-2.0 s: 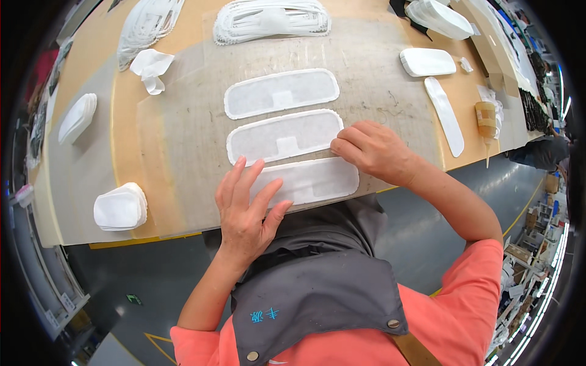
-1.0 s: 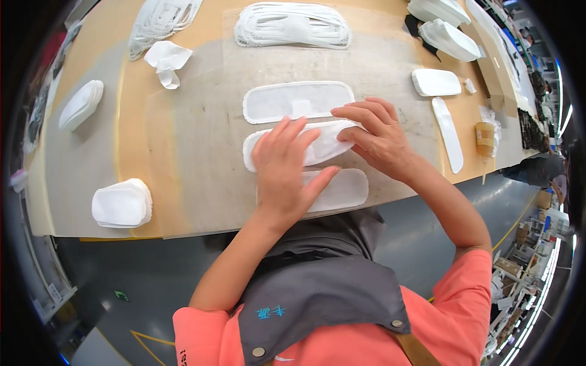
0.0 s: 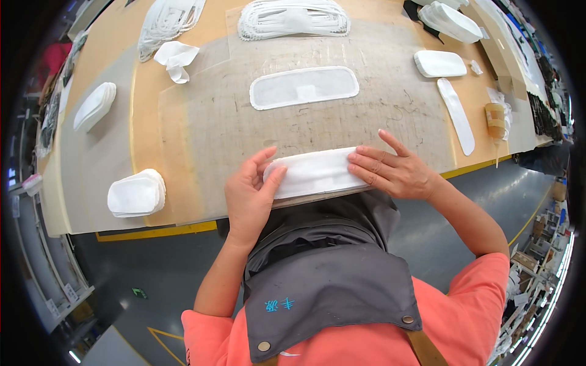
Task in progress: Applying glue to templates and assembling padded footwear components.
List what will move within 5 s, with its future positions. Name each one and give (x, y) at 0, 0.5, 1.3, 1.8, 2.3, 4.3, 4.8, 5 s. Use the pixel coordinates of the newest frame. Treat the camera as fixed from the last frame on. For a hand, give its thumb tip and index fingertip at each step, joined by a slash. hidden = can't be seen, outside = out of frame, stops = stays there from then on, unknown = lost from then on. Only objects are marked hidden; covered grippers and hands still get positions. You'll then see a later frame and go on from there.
white oblong fabric pad: (304, 87) (304, 90) (296, 79) (302, 88) (260, 84) (310, 180) (159, 197) (130, 197)
white oblong fabric pad: hidden hidden hidden hidden hidden (309, 185) (155, 202) (129, 201)
left hand: (283, 170)/(272, 150) (279, 165)/(270, 146) (330, 107)/(329, 87) (291, 118)/(279, 101) (224, 332)/(239, 323) (292, 187)/(272, 156) (129, 203)/(118, 185) (109, 197)/(103, 190)
right hand: (372, 176)/(356, 164) (364, 105)/(362, 100) (360, 86)/(358, 81) (346, 77)/(344, 72) (274, 39)/(267, 41) (324, 178)/(324, 163) (200, 180)/(201, 167) (148, 184)/(149, 168)

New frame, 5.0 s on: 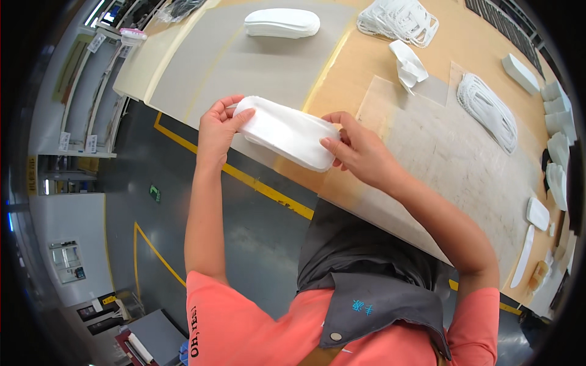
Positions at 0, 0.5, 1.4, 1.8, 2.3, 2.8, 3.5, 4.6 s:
white oval frame with tab: hidden hidden (508, 127) (485, 155) (466, 209) (444, 239) (441, 239) (447, 238)
left hand: (252, 112)/(245, 99) (269, 113)/(260, 93) (495, 124)/(486, 121) (478, 134)/(477, 140) (449, 185)/(449, 189) (412, 238)/(412, 217) (421, 244)/(430, 201) (467, 187)/(471, 143)
right hand: (328, 143)/(330, 127) (481, 140)/(486, 127) (524, 138)/(527, 125) (494, 167)/(506, 147) (487, 223)/(487, 225) (468, 245)/(470, 237) (465, 246)/(471, 236) (487, 134)/(494, 131)

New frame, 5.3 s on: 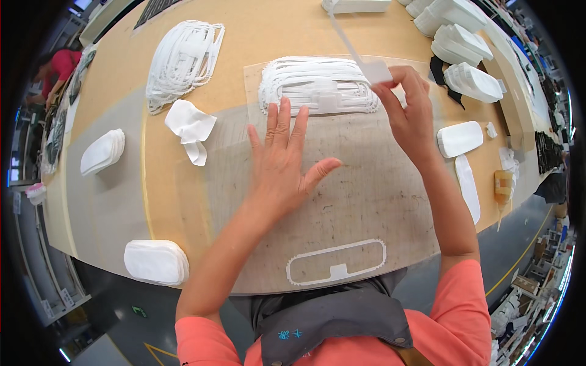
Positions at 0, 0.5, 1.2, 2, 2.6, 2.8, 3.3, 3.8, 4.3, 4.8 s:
white oval frame with tab: (369, 64) (340, 191) (333, 219) stops
white oval frame with tab: hidden hidden hidden hidden hidden (318, 93) (353, 90) (351, 125) (342, 153) (333, 175)
left hand: (332, 161)/(299, 109) (295, 169)/(308, 159) (284, 214)/(284, 198) (327, 255)/(310, 202) (323, 218)/(303, 167) (323, 201)/(301, 151) (336, 147)/(314, 104) (312, 138)/(303, 117) (302, 142)/(313, 135) (283, 177)/(285, 167)
right hand: (369, 93)/(380, 89) (354, 202)/(367, 168) (379, 203)/(377, 197) (341, 258)/(340, 196) (335, 109)/(339, 98) (335, 108)/(340, 100) (361, 71)/(361, 68) (391, 121)/(392, 115) (355, 163)/(357, 141) (374, 158)/(376, 158)

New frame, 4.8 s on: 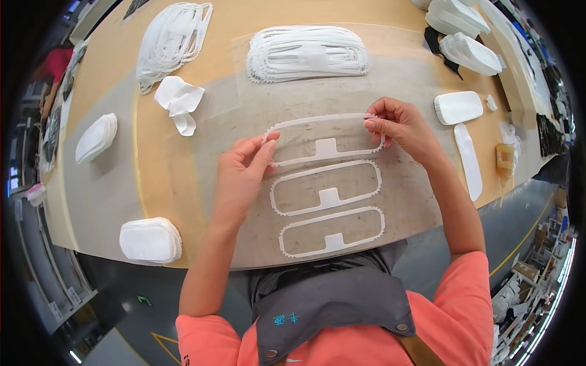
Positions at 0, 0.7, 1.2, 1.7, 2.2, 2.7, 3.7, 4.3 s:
amber glue squeeze bottle: (504, 159) (504, 159) (502, 153) (500, 149) (509, 129) (260, 76) (286, 70) (424, 143)
left hand: (271, 143)/(274, 134) (276, 158)/(257, 125) (357, 167)/(349, 108) (335, 185)/(320, 121) (302, 198)/(282, 143) (177, 141)/(174, 120) (183, 138)/(186, 135) (185, 130)/(189, 124)
right hand: (366, 122)/(368, 122) (359, 124)/(366, 103) (488, 127)/(498, 119) (498, 151)/(500, 153) (518, 155)/(511, 129) (247, 89)/(276, 59) (291, 60)/(285, 59) (436, 161)/(428, 126)

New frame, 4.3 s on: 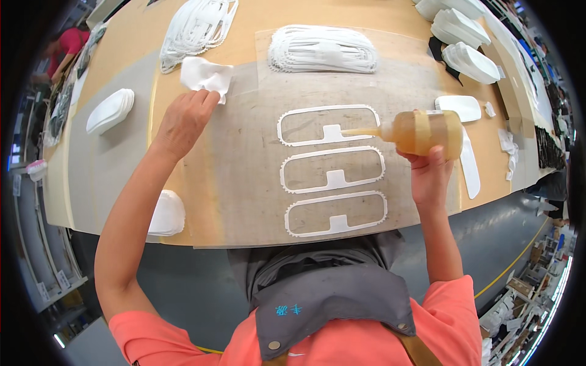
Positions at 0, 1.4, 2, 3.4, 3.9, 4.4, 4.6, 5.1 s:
amber glue squeeze bottle: (425, 134) (409, 137) (401, 203) (400, 252) (427, 224) (395, 249) (390, 249) (369, 252)
left hand: (203, 108)/(208, 103) (297, 228)/(301, 209) (302, 241)/(305, 228) (308, 256)/(311, 248) (307, 268)/(309, 260) stops
right hand: (436, 146)/(429, 119) (435, 152)/(418, 127) (379, 239)/(425, 181) (380, 285)/(424, 228) (451, 224)/(422, 196) (394, 273)/(418, 215) (389, 275)/(413, 214) (368, 278)/(395, 214)

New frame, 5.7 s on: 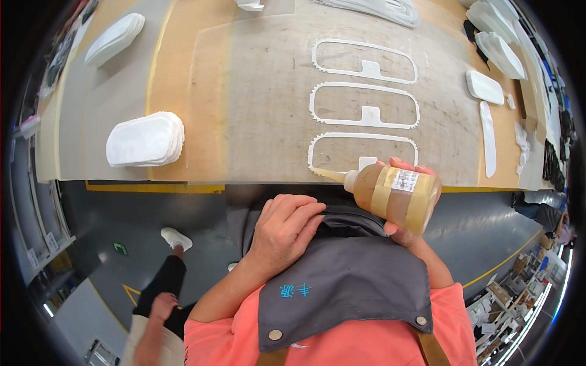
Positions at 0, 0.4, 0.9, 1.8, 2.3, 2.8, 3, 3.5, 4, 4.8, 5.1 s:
amber glue squeeze bottle: (396, 195) (390, 196) (388, 195) (421, 192) (444, 195) (463, 193) (467, 194) (466, 206) (462, 212) (438, 206) (420, 201)
left hand: (318, 219)/(321, 207) (316, 218)/(319, 205) (315, 216)/(318, 203) (317, 215)/(320, 203) (320, 215)/(324, 203) (322, 213)/(328, 202) (323, 213)/(329, 202) (325, 217)/(331, 205) (326, 220)/(332, 208) (325, 222)/(331, 211) (323, 222)/(329, 211)
right hand: (380, 241)/(420, 166) (363, 242)/(417, 171) (354, 236)/(417, 174) (385, 227)/(446, 176) (411, 227)/(470, 183) (451, 216)/(484, 181) (462, 214)/(486, 181) (463, 226)/(483, 194) (465, 230)/(477, 199) (441, 228)/(453, 190) (433, 220)/(433, 178)

